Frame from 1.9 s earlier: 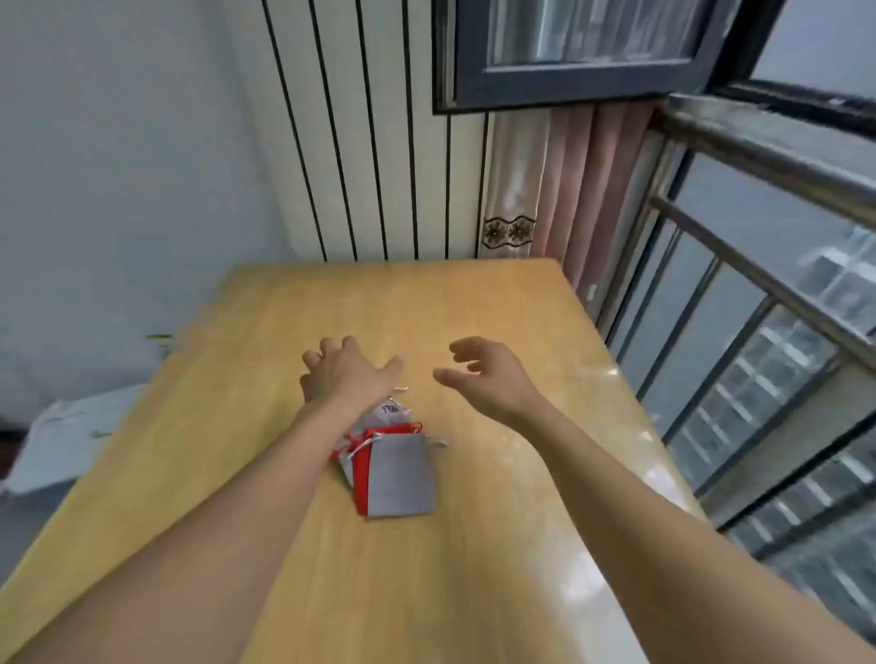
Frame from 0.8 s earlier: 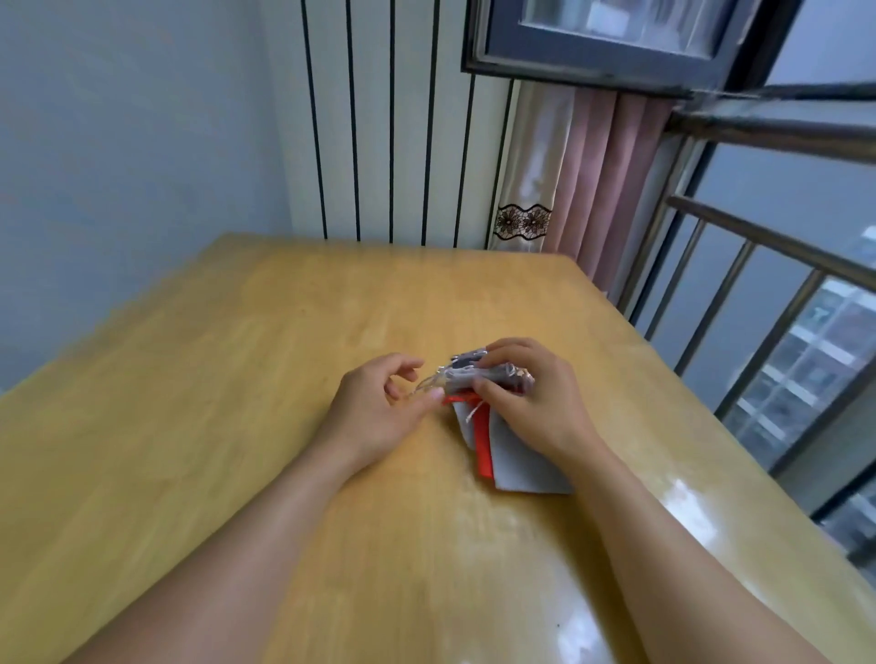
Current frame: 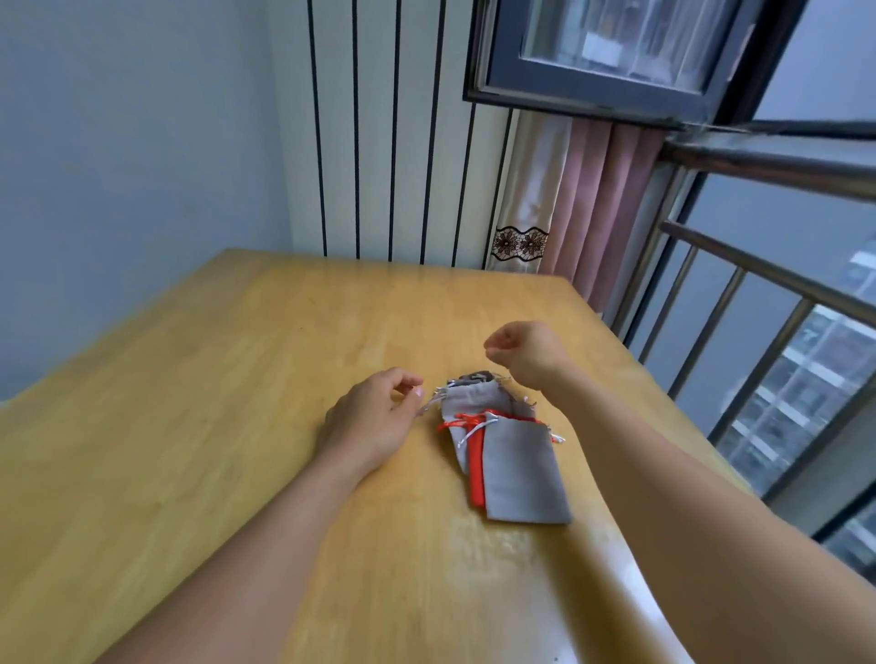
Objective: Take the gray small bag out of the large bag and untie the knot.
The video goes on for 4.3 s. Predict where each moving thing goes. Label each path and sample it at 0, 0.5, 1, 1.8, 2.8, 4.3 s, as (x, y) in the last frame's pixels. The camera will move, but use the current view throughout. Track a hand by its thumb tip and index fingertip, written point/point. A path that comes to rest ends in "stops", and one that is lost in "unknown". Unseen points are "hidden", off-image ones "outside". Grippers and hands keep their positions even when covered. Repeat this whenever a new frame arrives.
small dark gray drawstring pouch: (474, 378) (494, 316) (412, 395) (398, 392) (429, 427) (441, 439)
left hand: (417, 386)/(418, 384) (420, 368)/(416, 365) (415, 370)/(424, 363) (357, 350)/(364, 351) (435, 365)/(443, 383) (431, 377)/(438, 387)
right hand: (484, 355)/(488, 351) (506, 293)/(510, 290) (451, 379)/(452, 395) (469, 372)/(482, 402) (452, 386)/(447, 377) (441, 402)/(448, 391)

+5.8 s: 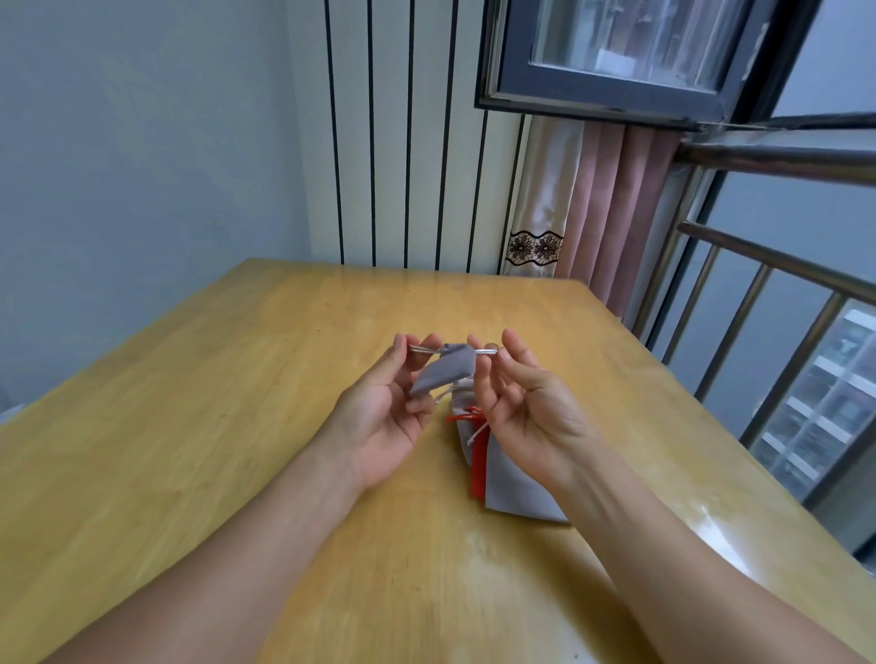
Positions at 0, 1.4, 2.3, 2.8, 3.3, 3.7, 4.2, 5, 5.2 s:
small dark gray drawstring pouch: (445, 370) (446, 408) (422, 436) (418, 450) (407, 427) (417, 434) (417, 438) (425, 451) (426, 440)
left hand: (411, 337)/(424, 346) (437, 394)/(429, 407) (448, 391)/(457, 406) (457, 409)/(457, 419) (449, 395)/(445, 396) (447, 394)/(442, 381) (449, 391)/(458, 397) (448, 404)/(447, 396) (444, 396)/(431, 375)
right hand: (488, 354)/(494, 334) (460, 395)/(460, 381) (457, 400)/(459, 389) (457, 419)/(465, 413) (456, 391)/(466, 397) (458, 389)/(455, 390) (456, 393)/(450, 375) (455, 394)/(452, 392) (480, 399)/(474, 391)

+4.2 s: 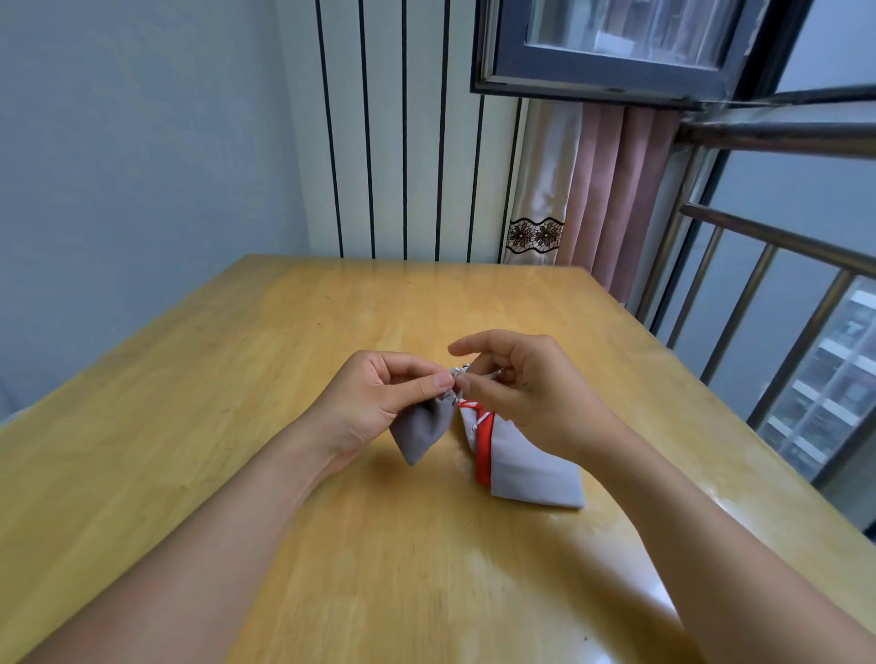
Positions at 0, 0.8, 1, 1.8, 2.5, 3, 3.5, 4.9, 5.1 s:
small dark gray drawstring pouch: (420, 427) (429, 441) (429, 430) (478, 440) (450, 426) (446, 425) (455, 429) (434, 386) (437, 390)
left hand: (451, 379)/(460, 385) (450, 392)/(449, 384) (446, 384)/(432, 363) (468, 397)/(464, 366) (456, 375)/(460, 372) (452, 380)/(444, 354) (458, 388)/(458, 378) (411, 344)/(416, 349) (413, 344)/(418, 350)
right hand: (459, 381)/(452, 363) (457, 382)/(454, 380) (482, 386)/(476, 379) (464, 384)/(468, 390) (464, 380)/(463, 388) (456, 392)/(456, 391) (457, 364)/(467, 401) (465, 363)/(466, 377) (464, 363)/(465, 378)

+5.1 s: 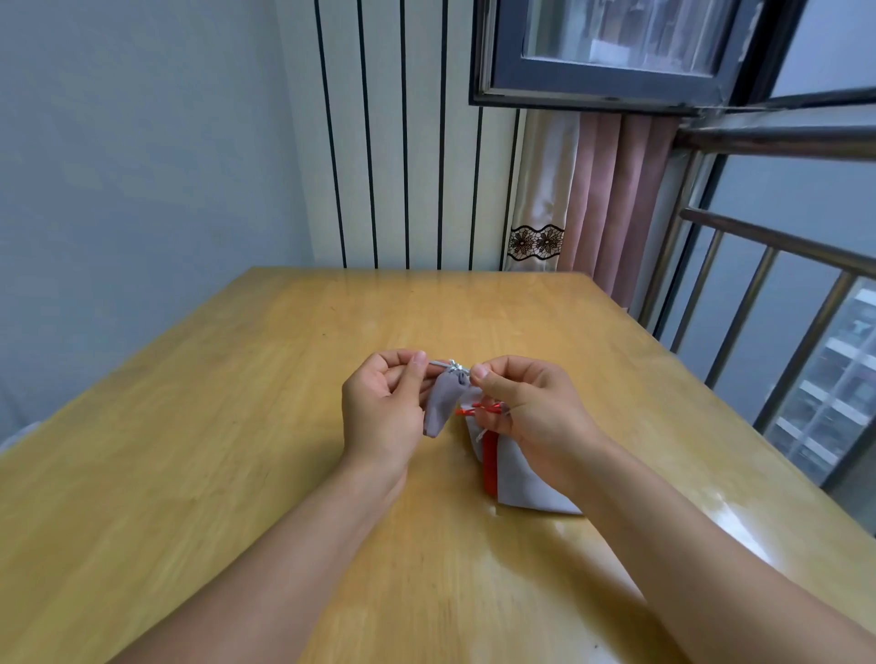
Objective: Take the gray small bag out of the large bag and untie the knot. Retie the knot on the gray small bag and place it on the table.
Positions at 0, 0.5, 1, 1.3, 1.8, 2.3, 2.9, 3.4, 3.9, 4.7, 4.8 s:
small dark gray drawstring pouch: (443, 400) (398, 382) (357, 396) (332, 404) stops
small dark gray drawstring pouch: hidden hidden hidden hidden (451, 400) (458, 376) (442, 407) (443, 422) (449, 403) (466, 367) (466, 368)
stack of gray and red drawstring bags: (516, 467) (516, 467) (558, 471) (559, 474) (540, 481) (558, 488) stops
left hand: (418, 354)/(423, 359) (401, 370)/(401, 352) (421, 386)/(414, 372) (449, 417)/(458, 382) (443, 406)/(454, 387) (436, 384)/(420, 341) (430, 375)/(426, 369) (426, 382)/(429, 379) (416, 364)/(420, 353) (383, 330)/(386, 345) (394, 330)/(397, 345)
right hand: (468, 371)/(470, 386) (498, 354)/(495, 343) (507, 398)/(508, 394) (484, 417)/(500, 392) (464, 443)/(463, 413) (471, 377)/(476, 350) (485, 399)/(485, 384) (471, 416)/(467, 388) (482, 386)/(489, 402) (513, 333)/(515, 350) (517, 327)/(519, 345)

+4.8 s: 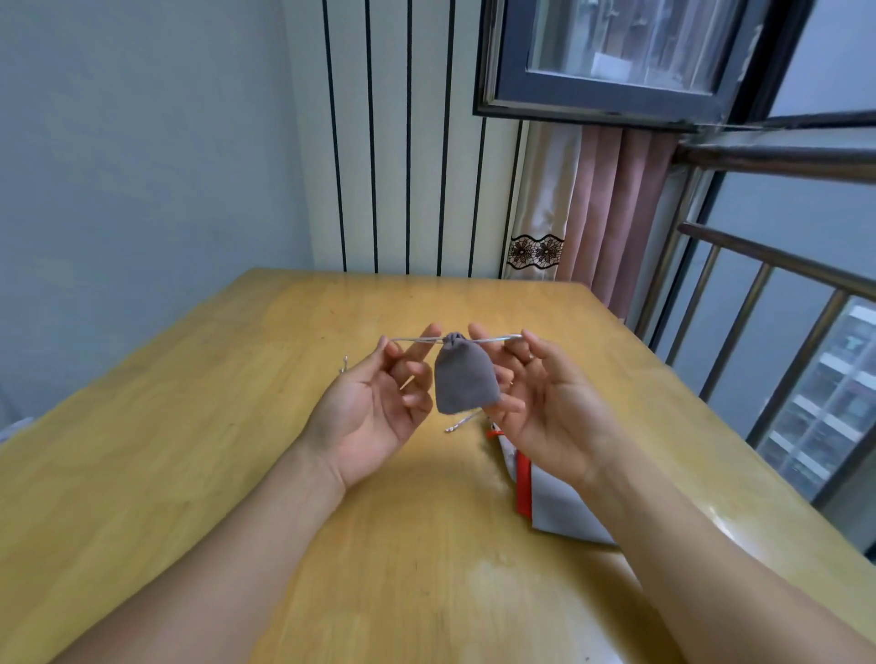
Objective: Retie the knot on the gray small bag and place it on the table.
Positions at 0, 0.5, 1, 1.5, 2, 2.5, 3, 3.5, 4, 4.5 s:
small dark gray drawstring pouch: (464, 376) (433, 419) (438, 431) (487, 459) (482, 439) (465, 440) (477, 444) (460, 434) (453, 387) (447, 400)
left hand: (394, 337)/(396, 352) (439, 366)/(444, 342) (433, 358)/(446, 354) (467, 391)/(474, 410) (452, 379)/(458, 399) (451, 375)/(453, 379) (465, 387)/(470, 378) (464, 378)/(470, 373) (422, 339)/(433, 346) (423, 351)/(440, 361)
right hand: (516, 337)/(518, 355) (465, 382)/(446, 380) (472, 374)/(458, 373) (467, 378)/(462, 382) (469, 380)/(472, 376) (458, 400)/(458, 392) (460, 390)/(453, 372) (468, 374)/(458, 359) (494, 372)/(472, 349) (472, 381)/(452, 386)

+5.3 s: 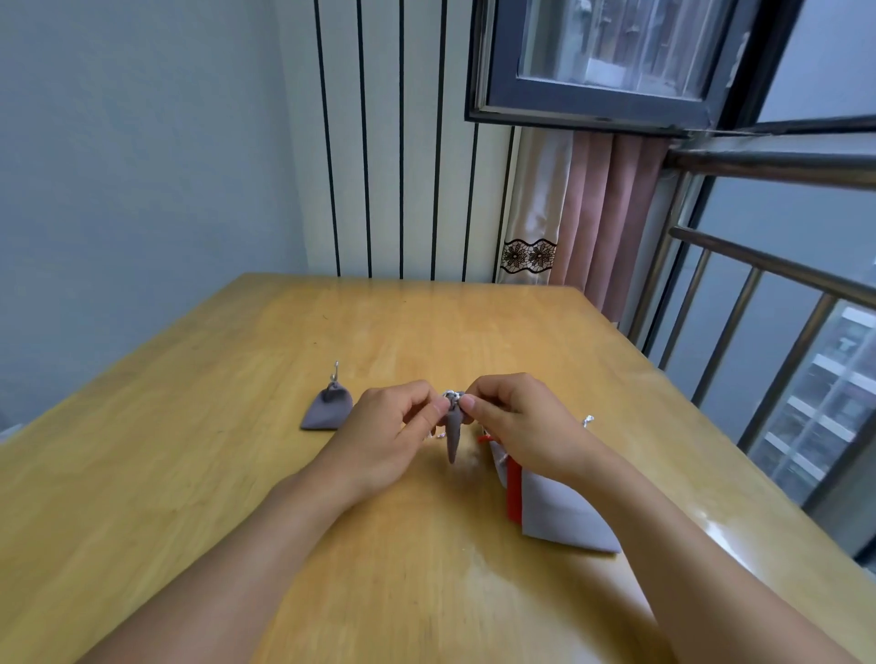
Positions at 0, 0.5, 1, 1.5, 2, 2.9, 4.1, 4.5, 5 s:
small dark gray drawstring pouch: (453, 429) (436, 441) (434, 453) (418, 491) (417, 455) (439, 468) (438, 442) (454, 447) (456, 455)
left hand: (447, 402)/(439, 427) (431, 377)/(452, 397) (443, 401)/(454, 406) (456, 443)/(459, 465) (454, 413)/(461, 416) (459, 435)/(466, 396) (440, 388)/(447, 385) (447, 389)/(446, 370) (458, 400)/(454, 389)
right hand: (462, 397)/(465, 424) (458, 410)/(462, 425) (465, 401)/(463, 393) (455, 459)/(462, 448) (459, 413)/(469, 420) (460, 415)/(465, 407) (450, 397)/(446, 407) (454, 402)/(449, 406) (456, 395)/(460, 420)

